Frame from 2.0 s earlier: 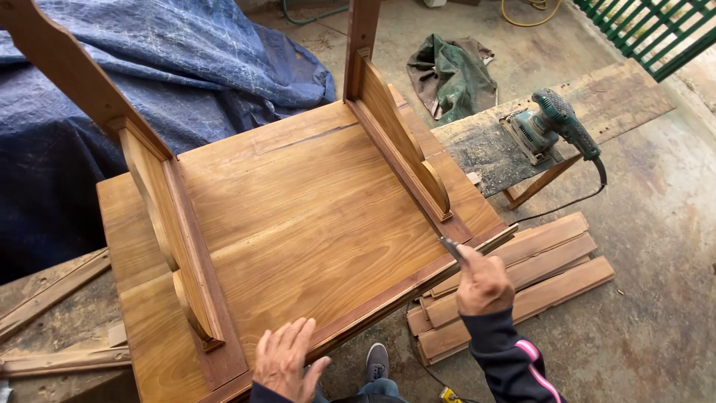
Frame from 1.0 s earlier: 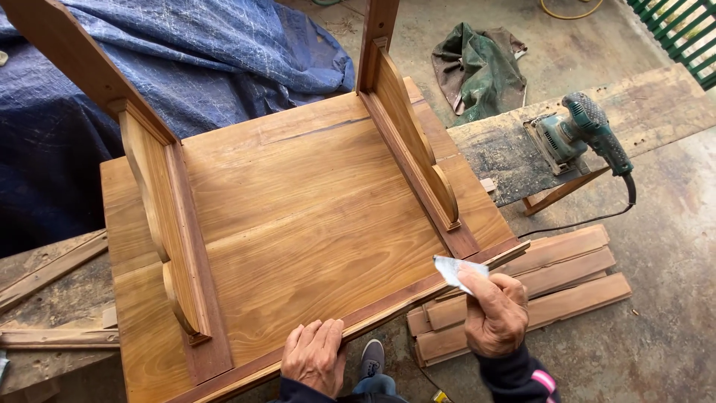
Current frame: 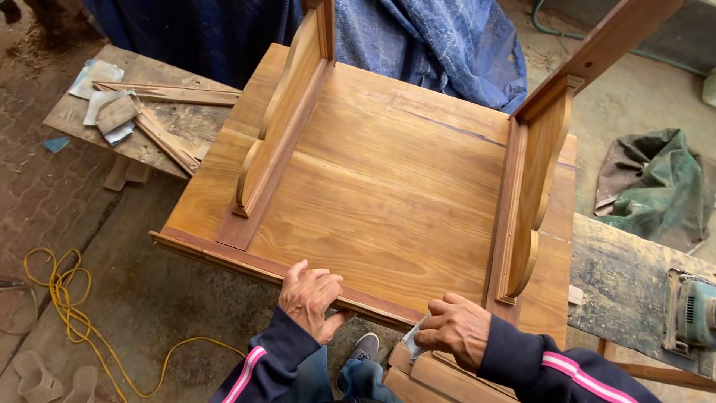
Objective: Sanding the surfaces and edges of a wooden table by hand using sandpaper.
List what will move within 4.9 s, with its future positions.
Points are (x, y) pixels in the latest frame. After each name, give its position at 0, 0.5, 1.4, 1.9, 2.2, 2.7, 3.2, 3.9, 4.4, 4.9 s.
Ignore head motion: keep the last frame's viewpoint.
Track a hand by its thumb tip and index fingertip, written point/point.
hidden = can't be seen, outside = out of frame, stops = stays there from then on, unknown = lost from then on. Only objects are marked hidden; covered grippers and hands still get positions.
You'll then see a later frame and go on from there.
folded gray-blue sandpaper: (415, 338) (449, 306) (410, 310) (406, 299) (400, 309) (405, 321) (396, 299) (456, 314) (407, 291) (359, 288)
left hand: (345, 316)/(338, 292) (346, 315)/(337, 291) (327, 311)/(331, 281) (316, 307)/(316, 281) (318, 307)/(319, 280) (321, 303)/(323, 274) (321, 303)/(325, 274) (325, 300)/(332, 272) (324, 309)/(332, 276) (232, 284)/(251, 247)
right hand: (425, 349)/(419, 341) (469, 325)/(449, 308) (399, 310)/(416, 315) (387, 306)/(409, 304) (380, 314)/(398, 306) (390, 325)/(392, 319) (400, 331)/(404, 299) (448, 345)/(455, 310) (397, 317)/(409, 296) (350, 335)/(366, 294)

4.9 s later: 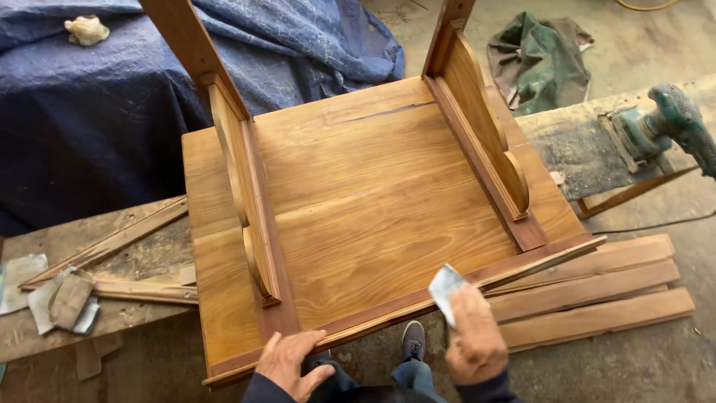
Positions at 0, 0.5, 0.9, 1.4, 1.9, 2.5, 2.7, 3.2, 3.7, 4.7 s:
folded gray-blue sandpaper: (447, 291) (361, 305) (382, 321) (390, 312) (396, 322) (420, 308) (401, 317) (416, 314) (379, 333) (481, 283)
left hand: (327, 372)/(316, 329) (310, 354)/(317, 329) (313, 359)/(316, 332) (376, 303)/(382, 268) (378, 310)/(376, 304) (393, 296)/(393, 296) (387, 296)/(385, 297) (396, 303)/(395, 300) (372, 307)/(373, 305) (461, 276)/(459, 274)
right hand: (468, 332)/(459, 291) (369, 327)/(369, 308) (382, 334)/(384, 320) (392, 314)/(405, 315) (388, 319)/(411, 314) (410, 322)/(407, 332) (393, 328)/(393, 330) (407, 327)/(408, 334) (385, 342)/(386, 339) (469, 298)/(460, 302)

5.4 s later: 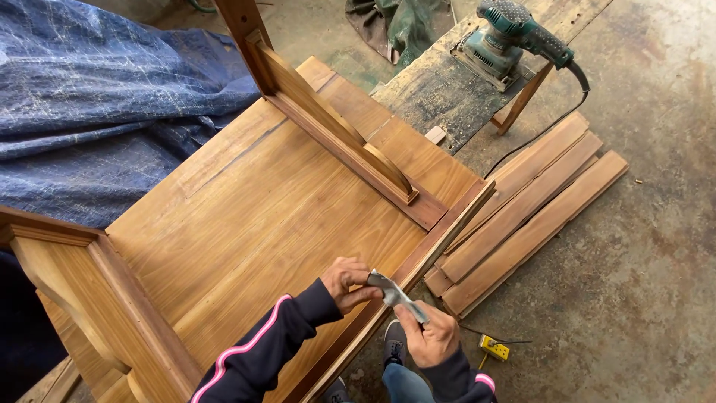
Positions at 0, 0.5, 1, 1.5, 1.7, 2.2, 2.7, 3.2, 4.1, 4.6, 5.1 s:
folded gray-blue sandpaper: (397, 297) (400, 304) (389, 321) (375, 360) (372, 354) (369, 358) (373, 348) (369, 354) (397, 308) (388, 323) (433, 275)
left hand: (380, 296)/(380, 288) (382, 300)/(379, 293) (368, 325)/(361, 318) (353, 334)/(363, 321) (353, 325)/(365, 312) (354, 328)/(365, 312) (351, 318)/(365, 308) (347, 321)/(363, 313) (376, 299)/(372, 292) (370, 302)/(368, 296) (405, 274)/(401, 270)
right hand: (403, 310)/(407, 321) (403, 310)/(409, 310) (388, 338)/(400, 361) (402, 350)/(400, 326) (398, 346)/(397, 328) (399, 344)/(397, 335) (404, 331)/(399, 332) (399, 334)/(394, 341) (400, 321)/(407, 322) (394, 323)/(401, 327) (439, 287)/(438, 297)

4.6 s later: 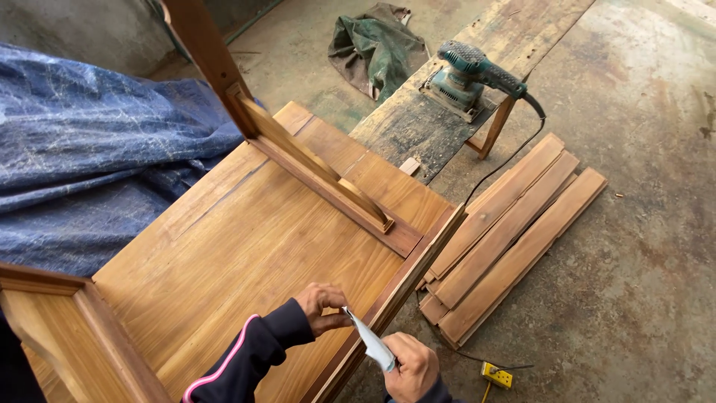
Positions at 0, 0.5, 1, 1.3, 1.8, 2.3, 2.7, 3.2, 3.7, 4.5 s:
folded gray-blue sandpaper: (371, 341) (415, 290) (410, 294) (405, 291) (388, 316) (444, 227) (446, 246) (447, 222) (440, 214) (465, 207)
left hand: (353, 321)/(351, 314) (388, 291)/(384, 286) (384, 293)/(381, 291) (381, 297)/(376, 291) (364, 311)/(366, 307) (427, 233)/(427, 226) (427, 248)/(424, 245) (427, 228)/(421, 223) (423, 218)/(425, 214) (438, 214)/(432, 214)
right hand: (378, 341)/(385, 344) (420, 302)/(422, 312) (417, 304)/(406, 304) (411, 306)/(408, 312) (396, 323)/(400, 333) (456, 237)/(460, 244) (450, 263)/(449, 269) (456, 234)/(463, 242) (452, 226)/(461, 235) (468, 217)/(475, 229)

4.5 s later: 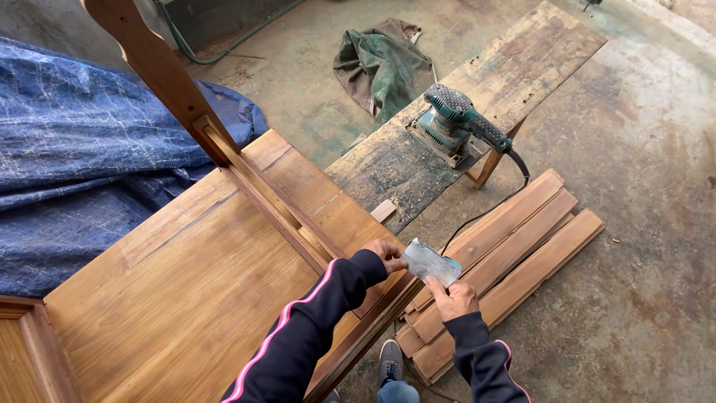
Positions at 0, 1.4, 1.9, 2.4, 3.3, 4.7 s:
folded gray-blue sandpaper: (431, 264) (393, 304) (405, 295) (435, 247) (421, 255) (399, 251)
left hand: (403, 266)/(399, 263) (364, 305)/(357, 307) (371, 296)/(358, 299) (410, 246)/(406, 244) (397, 260)/(395, 260) (378, 263)/(373, 267)
right hand: (428, 281)/(436, 293) (394, 327)/(400, 345) (402, 319)/(403, 332) (442, 256)/(448, 264) (424, 270)/(427, 284) (407, 265)/(412, 277)

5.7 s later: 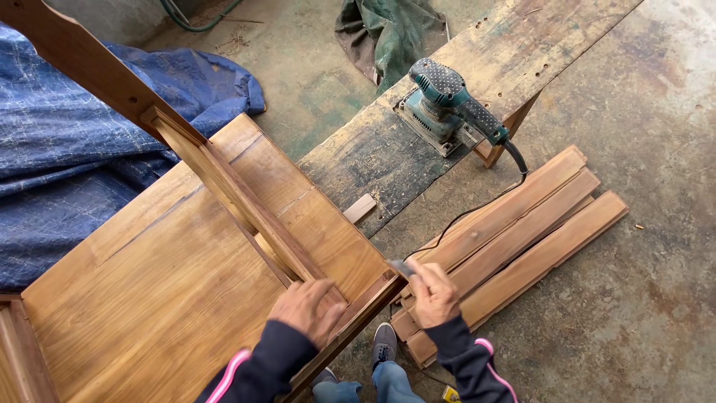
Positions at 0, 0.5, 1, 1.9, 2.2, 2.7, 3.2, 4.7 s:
folded gray-blue sandpaper: (403, 269) (405, 277) (390, 274) (383, 264) (401, 266) (378, 286) outside outside
left hand: (342, 305)/(330, 283) (311, 383)/(297, 355) (310, 381)/(298, 358) (312, 383)/(302, 360) (312, 387)/(301, 363) outside/(298, 392) outside outside
right hand: (413, 276)/(408, 261) (397, 289)/(394, 273) (400, 285)/(393, 270) (390, 279)/(384, 267) (406, 274)/(402, 267) (379, 303)/(375, 290) outside outside

